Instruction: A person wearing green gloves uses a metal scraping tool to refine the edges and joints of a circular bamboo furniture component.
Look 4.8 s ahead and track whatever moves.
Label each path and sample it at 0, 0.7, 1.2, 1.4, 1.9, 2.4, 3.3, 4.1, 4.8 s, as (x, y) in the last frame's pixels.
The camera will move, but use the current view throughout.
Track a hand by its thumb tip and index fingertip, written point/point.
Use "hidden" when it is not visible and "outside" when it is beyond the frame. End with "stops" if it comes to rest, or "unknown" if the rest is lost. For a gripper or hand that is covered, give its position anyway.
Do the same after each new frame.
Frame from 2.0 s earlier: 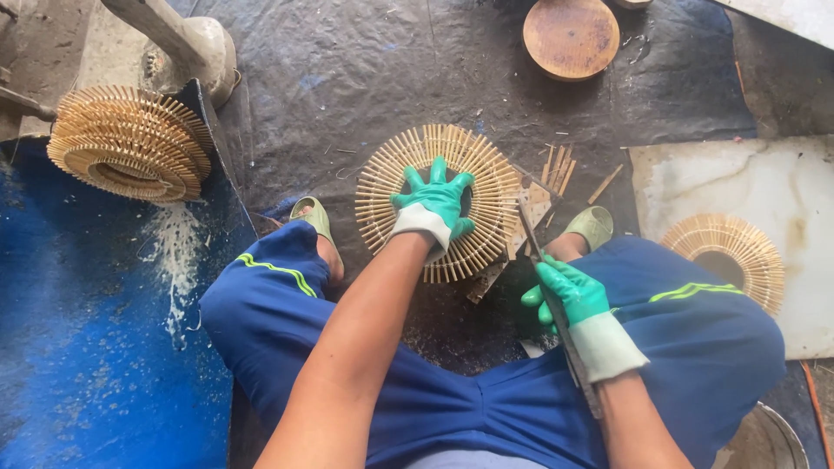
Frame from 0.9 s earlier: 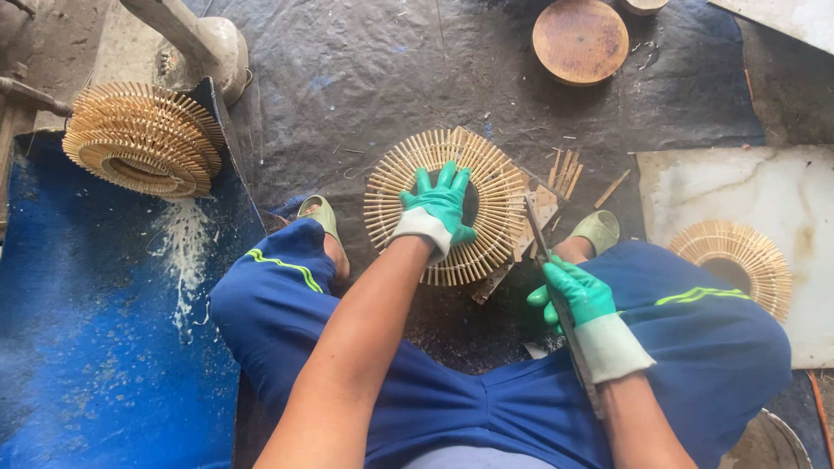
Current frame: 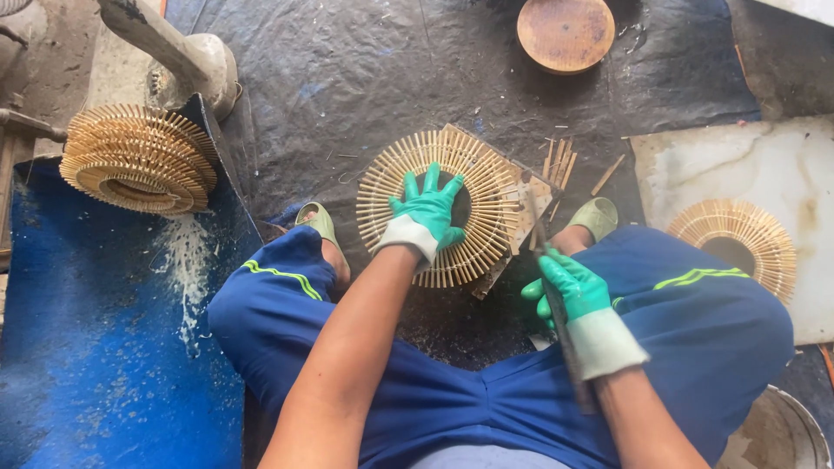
long flat metal scraping tool: (556, 301) (561, 309) (563, 298) (564, 301) (560, 302) (566, 177) (674, 156) (690, 171) hidden
round spoked bamboo ring: (437, 208) (435, 210) (469, 204) (473, 209) (453, 217) (425, 236) (556, 157) (790, 279) (790, 279)
round spoked bamboo ring: (129, 184) (129, 184) (129, 184) (129, 184) (129, 184) (129, 184) (129, 184) (129, 184) (177, 257)
left hand: (460, 240)/(458, 177) (461, 238)/(453, 180) (456, 247)/(436, 177) (450, 252)/(440, 180) (472, 244)/(428, 192) (381, 251)/(385, 245) (421, 191)/(421, 181) (609, 190)/(597, 175) (207, 213)/(163, 249)
right hand: (551, 264)/(542, 259) (548, 265)/(538, 261) (556, 257)/(545, 251) (553, 257)/(542, 249) (554, 261)/(546, 254) (524, 204)/(532, 175) (666, 153)/(676, 129) (563, 117)/(547, 97) (462, 213)/(448, 212)

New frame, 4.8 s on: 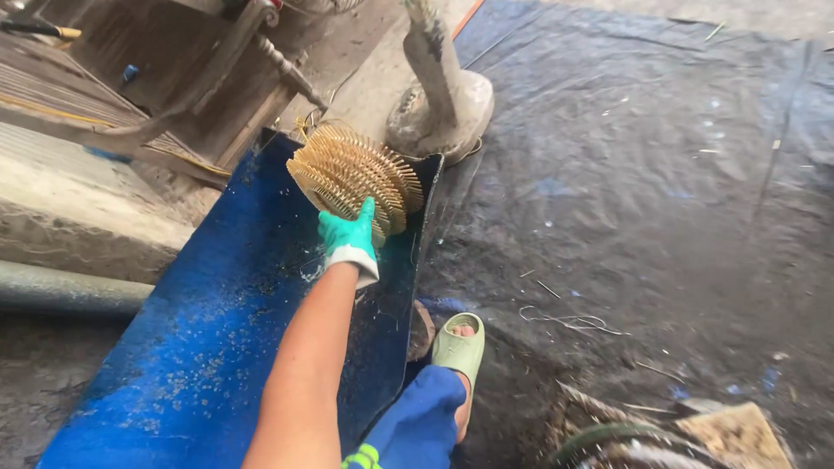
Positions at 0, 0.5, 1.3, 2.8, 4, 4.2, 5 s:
round spoked bamboo ring: (334, 202) (298, 245) (643, 384) (586, 398) (597, 389) (600, 390) (605, 390)
left hand: (373, 205)/(324, 213) (281, 265)/(286, 259) outside outside/(658, 431) outside/(675, 446) outside/(676, 417) outside
right hand: (630, 361)/(610, 343) (721, 336)/(689, 327) outside outside outside outside outside

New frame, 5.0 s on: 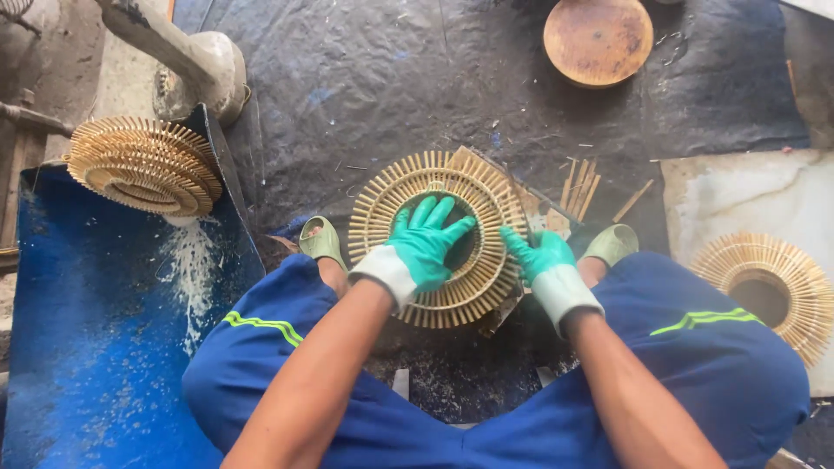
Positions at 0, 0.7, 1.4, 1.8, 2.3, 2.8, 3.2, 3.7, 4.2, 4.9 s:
long flat metal scraping tool: (537, 250) (564, 365) (549, 340) (537, 338) (562, 359) (557, 355) (535, 332) (562, 359) (560, 367) (541, 342)
left hand: (449, 269)/(469, 215) (470, 277)/(483, 218) (460, 268)/(455, 200) (455, 273)/(461, 206) (456, 268)/(463, 210) (444, 271)/(466, 222) (460, 269)/(442, 207) (451, 270)/(446, 208) (447, 270)/(455, 214) (461, 262)/(436, 200)
right hand: (510, 234)/(515, 238) (552, 310)/(552, 279) (534, 291)/(522, 280) (533, 293)/(527, 281) (562, 312)/(548, 300) (560, 307)/(550, 285) (536, 293)/(524, 278) (560, 308)/(552, 288) (559, 319)/(551, 300) (536, 293)/(524, 278)

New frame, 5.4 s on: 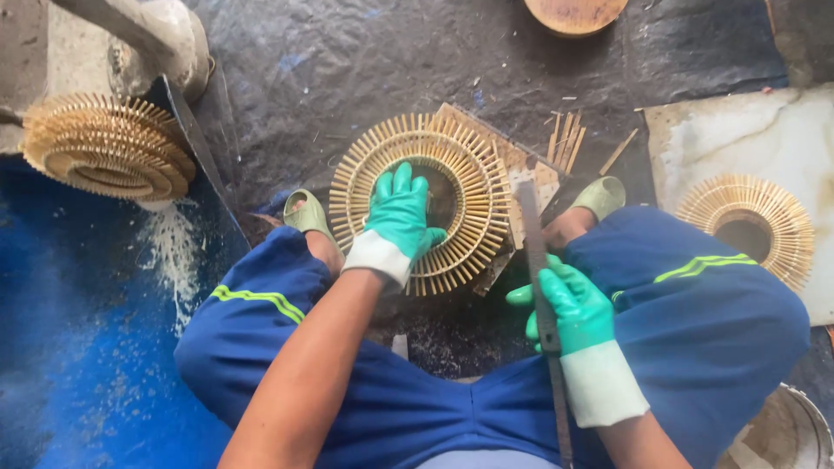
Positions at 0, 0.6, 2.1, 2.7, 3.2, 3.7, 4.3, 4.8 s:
long flat metal scraping tool: (549, 331) (553, 333) (542, 344) (541, 334) (532, 312) (539, 311) (557, 330) (535, 302)
left hand: (442, 245)/(420, 189) (438, 246)/(419, 186) (440, 234)/(436, 189) (429, 237)/(438, 200) (444, 233)/(418, 175) (439, 237)/(425, 178) (433, 235)/(432, 179) (443, 237)/(446, 183)
right hand: (543, 280)/(534, 263) (546, 286)/(537, 269) (542, 292)/(529, 277) (540, 287)/(530, 272) (519, 260)/(506, 254) (533, 259)/(521, 245) (554, 280)/(543, 263) (521, 256)/(509, 247)

